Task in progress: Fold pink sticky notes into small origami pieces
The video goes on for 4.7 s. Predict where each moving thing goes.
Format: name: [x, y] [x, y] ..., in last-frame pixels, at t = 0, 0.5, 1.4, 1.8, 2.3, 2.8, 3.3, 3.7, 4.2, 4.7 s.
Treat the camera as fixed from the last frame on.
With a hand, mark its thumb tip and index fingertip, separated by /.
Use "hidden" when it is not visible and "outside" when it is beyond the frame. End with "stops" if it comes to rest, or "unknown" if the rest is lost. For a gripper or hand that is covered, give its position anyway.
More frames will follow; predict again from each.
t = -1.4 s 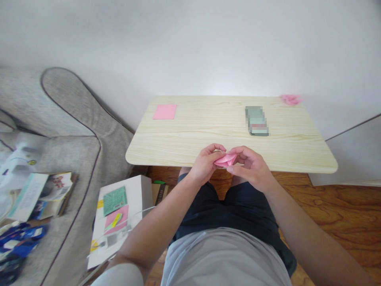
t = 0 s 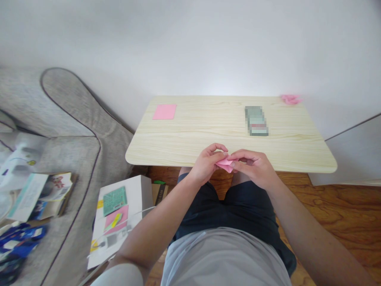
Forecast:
folded pink sticky note: [226, 164] [230, 157] [230, 155] [229, 155] [229, 155] [230, 156] [230, 154] [230, 151] [230, 139] [221, 118]
left hand: [229, 153]/[226, 151] [232, 154]/[231, 152] [229, 151]/[224, 152] [231, 156]/[229, 153] [231, 156]/[230, 154] [232, 155]/[230, 154] [230, 153]/[226, 152] [228, 155]/[225, 150] [227, 141]/[226, 137] [218, 120]/[219, 117]
right hand: [231, 165]/[228, 159] [235, 157]/[232, 152] [235, 151]/[236, 154] [234, 155]/[234, 153] [233, 157]/[232, 153] [233, 155]/[232, 154] [235, 152]/[234, 153] [234, 154]/[237, 141] [232, 142]/[235, 135] [226, 116]/[223, 115]

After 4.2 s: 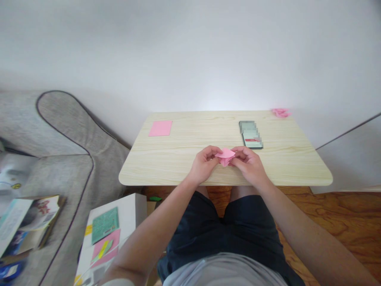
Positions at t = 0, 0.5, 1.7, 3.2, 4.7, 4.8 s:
folded pink sticky note: [226, 156] [216, 135] [214, 133] [208, 133] [213, 134] [214, 134]
left hand: [224, 159]/[222, 154] [213, 137]/[214, 134] [213, 133]/[212, 132] [210, 134]/[207, 135] [209, 135]/[210, 133] [208, 134]/[210, 133]
right hand: [228, 159]/[231, 152] [221, 133]/[218, 132] [216, 130]/[217, 130] [213, 134]/[213, 132] [218, 132]/[218, 133] [220, 132]/[220, 132]

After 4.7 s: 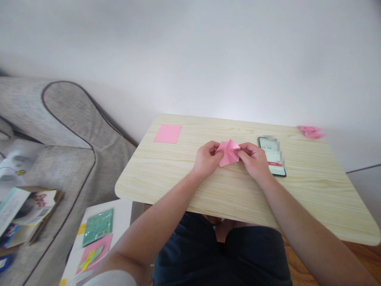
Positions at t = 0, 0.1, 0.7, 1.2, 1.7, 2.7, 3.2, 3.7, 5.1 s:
folded pink sticky note: [229, 153] [229, 153] [230, 150] [233, 149] [234, 151] [233, 158] [234, 153] [236, 189] [235, 194]
left hand: [224, 153]/[225, 150] [223, 152]/[225, 150] [223, 149]/[222, 147] [226, 146]/[225, 148] [231, 155]/[229, 147] [231, 155]/[228, 151] [224, 158]/[226, 156] [225, 189]/[231, 190] [226, 202]/[234, 195]
right hand: [236, 151]/[235, 151] [237, 151]/[237, 151] [239, 149]/[238, 151] [237, 149]/[239, 150] [236, 151]/[235, 149] [236, 149]/[236, 152] [236, 153]/[236, 152] [248, 199]/[239, 196] [246, 202]/[242, 196]

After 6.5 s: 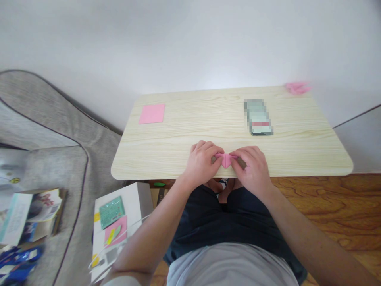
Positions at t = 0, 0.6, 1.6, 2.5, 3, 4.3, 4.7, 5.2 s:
folded pink sticky note: [226, 160] [225, 162] [226, 168] [226, 169] [229, 171] [228, 150] stops
left hand: [221, 157]/[223, 155] [223, 162]/[220, 159] [217, 171]/[221, 168] [215, 173]/[221, 169] [223, 174]/[224, 172] [228, 153]/[225, 149] stops
right hand: [232, 159]/[231, 157] [228, 166]/[230, 161] [233, 173]/[231, 164] [231, 177]/[231, 166] [236, 173]/[230, 170] [231, 155]/[230, 146] [230, 153]/[229, 146] [230, 152]/[230, 146]

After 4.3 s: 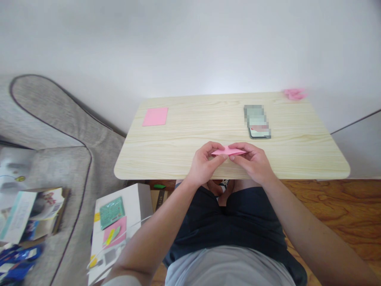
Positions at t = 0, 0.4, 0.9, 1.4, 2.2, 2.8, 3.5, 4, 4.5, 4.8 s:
left hand: [227, 154]/[225, 151] [226, 154]/[225, 151] [226, 154]/[223, 151] [225, 153]/[223, 151] [226, 150]/[224, 151] [224, 146]/[221, 149] [227, 150]/[223, 151] [226, 152]/[226, 149] [224, 152]/[226, 144] [228, 157]/[229, 149]

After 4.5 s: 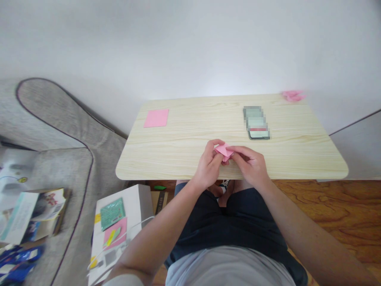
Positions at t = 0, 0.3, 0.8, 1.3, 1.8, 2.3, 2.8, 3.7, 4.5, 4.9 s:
folded pink sticky note: [224, 153] [225, 154] [227, 155] [228, 154] [229, 153] [231, 152] [227, 157] [223, 157] [222, 144] [220, 146]
left hand: [224, 152]/[225, 145] [227, 157]/[228, 149] [228, 153]/[228, 152] [227, 151]/[226, 147] [226, 153]/[225, 149] [225, 152]/[224, 150] [222, 158]/[226, 146] [215, 154]/[216, 154] [215, 142]/[215, 138] [207, 146]/[214, 145]
right hand: [232, 153]/[227, 149] [233, 154]/[228, 152] [231, 155]/[231, 152] [233, 152]/[233, 151] [233, 153]/[233, 151] [233, 154]/[236, 142] [233, 158]/[228, 156] [230, 154]/[228, 141] [229, 140]/[227, 145] [236, 137]/[232, 135]

